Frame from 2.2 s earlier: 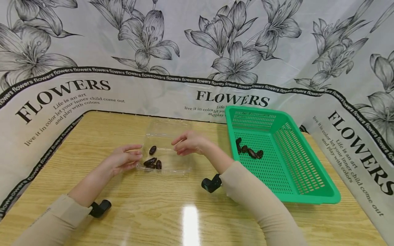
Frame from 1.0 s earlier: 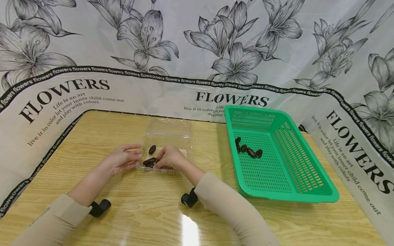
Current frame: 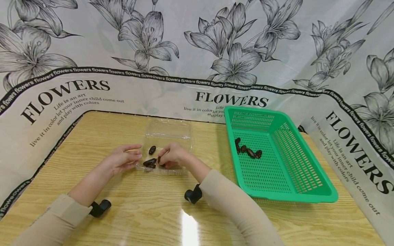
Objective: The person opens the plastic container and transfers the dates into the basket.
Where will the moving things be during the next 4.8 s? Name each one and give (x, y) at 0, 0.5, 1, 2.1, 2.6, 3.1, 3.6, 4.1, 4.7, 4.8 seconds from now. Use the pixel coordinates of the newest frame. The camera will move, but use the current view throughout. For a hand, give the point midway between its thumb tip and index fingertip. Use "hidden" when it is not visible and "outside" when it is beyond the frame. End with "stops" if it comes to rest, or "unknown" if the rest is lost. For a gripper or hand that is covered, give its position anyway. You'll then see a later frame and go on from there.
dark brown date: (159, 161) (162, 158) (166, 152) (180, 135) (192, 129) (216, 121) (242, 122) (250, 134) (246, 142) (245, 142)
right hand: (165, 161) (167, 156) (171, 150) (186, 133) (198, 127) (221, 120) (247, 120) (252, 131) (250, 138) (249, 139)

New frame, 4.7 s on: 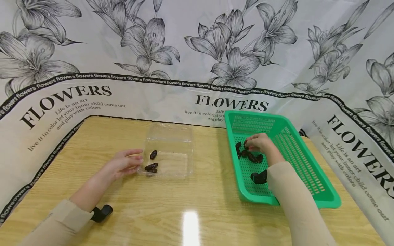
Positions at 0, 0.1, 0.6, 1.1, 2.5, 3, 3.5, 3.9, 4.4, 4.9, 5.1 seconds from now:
right hand: (251, 142) (250, 142) (252, 142) (250, 130) (186, 137) (170, 149) (162, 153) (161, 153) (157, 154) stops

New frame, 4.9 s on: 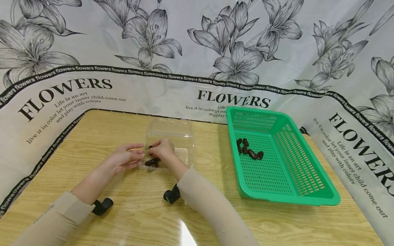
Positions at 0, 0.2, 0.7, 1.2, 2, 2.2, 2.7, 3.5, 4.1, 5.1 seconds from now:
dark brown date: (151, 149) (151, 149) (151, 147) (154, 143) (164, 125) (168, 121) (180, 117) (208, 117) (224, 119) (244, 131)
right hand: (157, 150) (156, 149) (157, 148) (160, 144) (172, 125) (176, 122) (189, 118) (217, 117) (232, 120) (252, 130)

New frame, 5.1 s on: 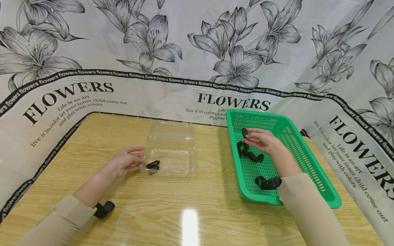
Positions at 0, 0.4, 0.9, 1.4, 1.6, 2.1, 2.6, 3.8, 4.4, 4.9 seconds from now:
dark brown date: (244, 133) (250, 138) (251, 146) (252, 149) stops
right hand: (252, 132) (255, 138) (259, 145) (260, 148) (261, 147) (260, 140) (241, 124) (166, 160) (157, 165) (158, 165)

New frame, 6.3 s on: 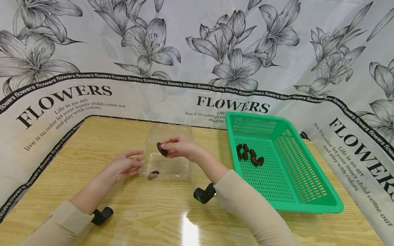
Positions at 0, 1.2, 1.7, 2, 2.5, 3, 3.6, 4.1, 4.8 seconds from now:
long dark brown date: (162, 149) (203, 133) (227, 133) (234, 138) (243, 143) (246, 156) (248, 168) stops
right hand: (168, 146) (210, 130) (234, 130) (241, 135) (249, 140) (250, 152) (253, 165) (253, 168) (252, 157)

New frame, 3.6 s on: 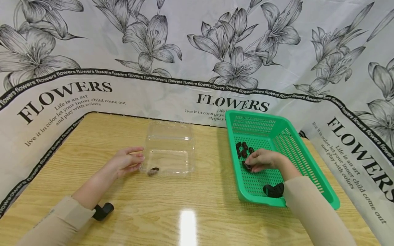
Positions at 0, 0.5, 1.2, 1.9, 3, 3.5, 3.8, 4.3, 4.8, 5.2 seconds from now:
right hand: (252, 163) (252, 166) (251, 155) (237, 132) (175, 153) (164, 164) (160, 166) (157, 169) stops

